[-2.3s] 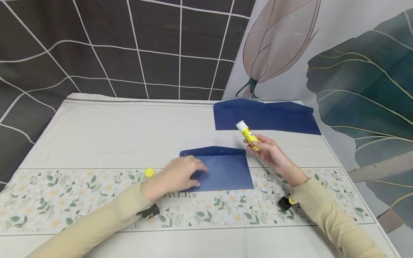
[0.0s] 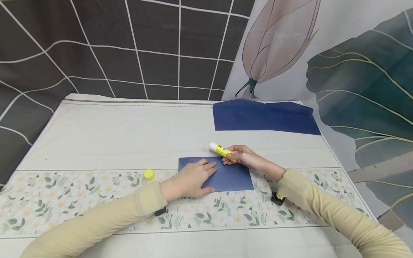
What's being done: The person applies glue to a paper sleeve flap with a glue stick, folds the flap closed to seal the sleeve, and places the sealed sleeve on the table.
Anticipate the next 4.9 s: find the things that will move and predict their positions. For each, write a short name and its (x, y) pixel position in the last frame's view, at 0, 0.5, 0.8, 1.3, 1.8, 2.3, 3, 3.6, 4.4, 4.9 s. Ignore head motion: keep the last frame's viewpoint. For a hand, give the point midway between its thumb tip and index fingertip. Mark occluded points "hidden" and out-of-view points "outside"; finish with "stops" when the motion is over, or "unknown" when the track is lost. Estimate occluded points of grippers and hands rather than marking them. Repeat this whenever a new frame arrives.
yellow glue stick: (223, 152) (223, 154) (223, 154) (224, 153) (224, 153) (224, 154) (224, 155) (228, 155) (233, 154) (234, 152)
left hand: (218, 180) (219, 182) (213, 183) (203, 182) (196, 181) (196, 180) unknown
right hand: (227, 155) (227, 156) (227, 156) (228, 156) (228, 157) (228, 157) (228, 157) (232, 158) (237, 156) (239, 155)

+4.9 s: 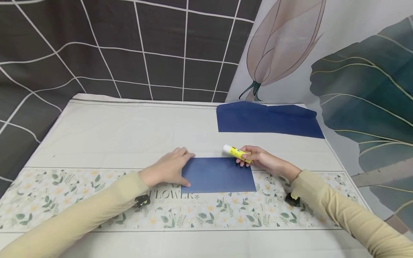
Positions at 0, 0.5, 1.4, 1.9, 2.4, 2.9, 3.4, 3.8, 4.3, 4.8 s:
yellow glue stick: (237, 153) (241, 152) (260, 146) (264, 149) (264, 152) (265, 155) (264, 157) (263, 160) (263, 166) (263, 168)
blue paper envelope: (218, 175) (218, 174) (191, 145) (156, 142) (146, 147) (137, 151) stops
left hand: (195, 171) (195, 171) (165, 133) (125, 130) unknown
right hand: (242, 156) (245, 156) (265, 150) (269, 154) (270, 155) (271, 158) (270, 159) (272, 162) (271, 168) (270, 168)

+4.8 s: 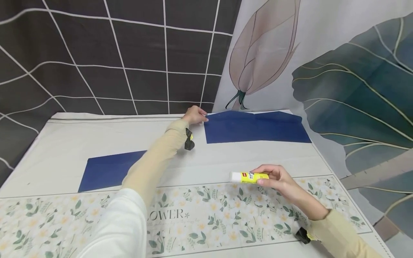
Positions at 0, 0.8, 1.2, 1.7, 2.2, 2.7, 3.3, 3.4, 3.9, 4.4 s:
yellow glue stick: (250, 178) (249, 175) (248, 175) (255, 155) (261, 120) (260, 120) (258, 120) (257, 120) (251, 129) (247, 148)
blue paper envelope: (232, 128) (233, 128) (228, 128) (227, 128) (227, 130) (227, 131) (222, 126) (221, 127) (212, 138) (208, 154)
left hand: (210, 117) (211, 116) (206, 113) (207, 113) (206, 115) (207, 115) (200, 111) (198, 111) (189, 119) (183, 134)
right hand: (258, 178) (257, 176) (256, 176) (262, 157) (269, 122) (265, 121) (264, 121) (264, 121) (260, 130) (255, 149)

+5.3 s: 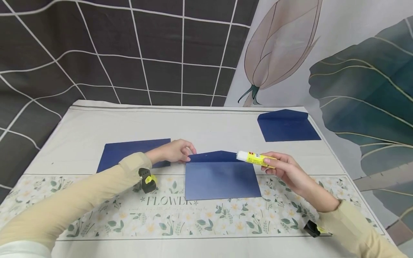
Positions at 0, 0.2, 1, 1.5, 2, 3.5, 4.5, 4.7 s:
yellow glue stick: (256, 159) (258, 158) (253, 161) (246, 163) (237, 163) (245, 163) (196, 163) (198, 163)
left hand: (195, 157) (195, 160) (213, 200) (209, 212) unknown
right hand: (265, 160) (267, 160) (259, 158) (247, 161) (237, 164) (244, 164) (197, 165) (199, 165)

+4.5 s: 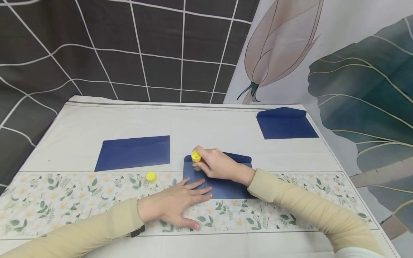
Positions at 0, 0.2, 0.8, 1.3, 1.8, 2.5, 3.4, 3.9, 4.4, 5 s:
yellow glue stick: (196, 161) (199, 161) (187, 158) (212, 162) (198, 159) (206, 160) (243, 160) (205, 161) (221, 161) (225, 162)
right hand: (197, 162) (199, 162) (187, 159) (210, 164) (197, 161) (205, 161) (242, 161) (208, 164) (219, 162) (222, 164)

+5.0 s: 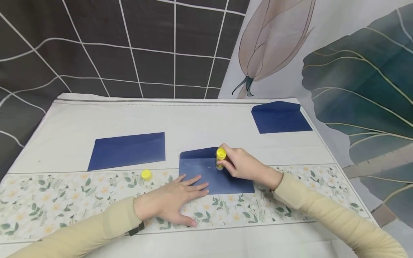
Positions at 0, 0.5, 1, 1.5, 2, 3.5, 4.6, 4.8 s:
yellow glue stick: (221, 158) (222, 160) (197, 157) (248, 158) (228, 156) (256, 157) (261, 141) (262, 138)
right hand: (217, 160) (219, 162) (199, 161) (246, 159) (227, 158) (257, 157) (269, 142) (270, 140)

